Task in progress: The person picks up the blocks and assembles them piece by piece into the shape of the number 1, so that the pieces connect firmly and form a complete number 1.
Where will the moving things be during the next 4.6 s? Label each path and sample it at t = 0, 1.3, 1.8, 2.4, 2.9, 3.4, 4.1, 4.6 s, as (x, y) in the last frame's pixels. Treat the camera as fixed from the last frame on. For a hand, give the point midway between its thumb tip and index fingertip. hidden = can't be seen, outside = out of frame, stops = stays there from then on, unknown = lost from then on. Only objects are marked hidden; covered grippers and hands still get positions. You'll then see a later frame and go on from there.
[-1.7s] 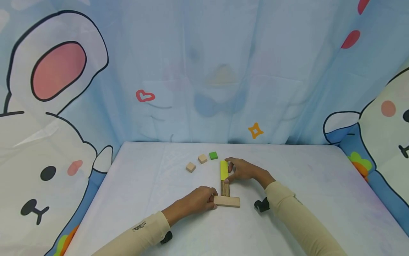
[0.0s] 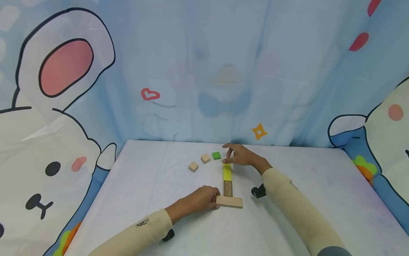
green cube block: (216, 156) (216, 156) (216, 155) (216, 156) (217, 155) (221, 153) (227, 154) (230, 155)

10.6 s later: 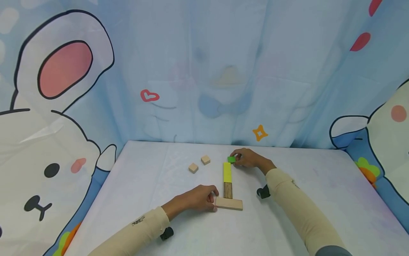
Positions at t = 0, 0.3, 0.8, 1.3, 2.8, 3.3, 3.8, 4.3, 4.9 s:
left hand: (228, 201) (226, 192) (224, 171) (218, 159) (216, 160) (217, 161) (217, 160) (219, 158) (221, 159)

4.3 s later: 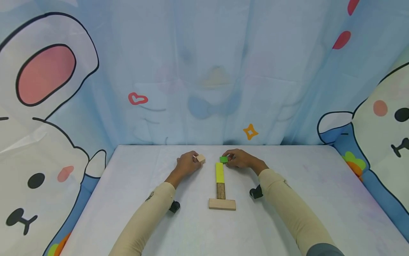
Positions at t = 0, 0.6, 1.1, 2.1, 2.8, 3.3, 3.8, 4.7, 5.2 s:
plain wooden cube block: (201, 159) (203, 159) (206, 158) (211, 158) (212, 159) stops
left hand: (211, 159) (214, 159) (216, 158) (221, 158) (222, 159) (224, 159) stops

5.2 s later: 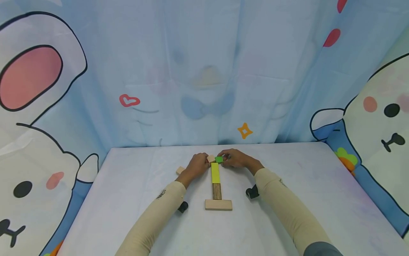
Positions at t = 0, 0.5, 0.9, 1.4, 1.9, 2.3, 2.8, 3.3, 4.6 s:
left hand: (221, 159) (221, 160) (221, 160) (220, 160) (218, 160) (216, 160) (214, 162) (215, 166) (199, 168)

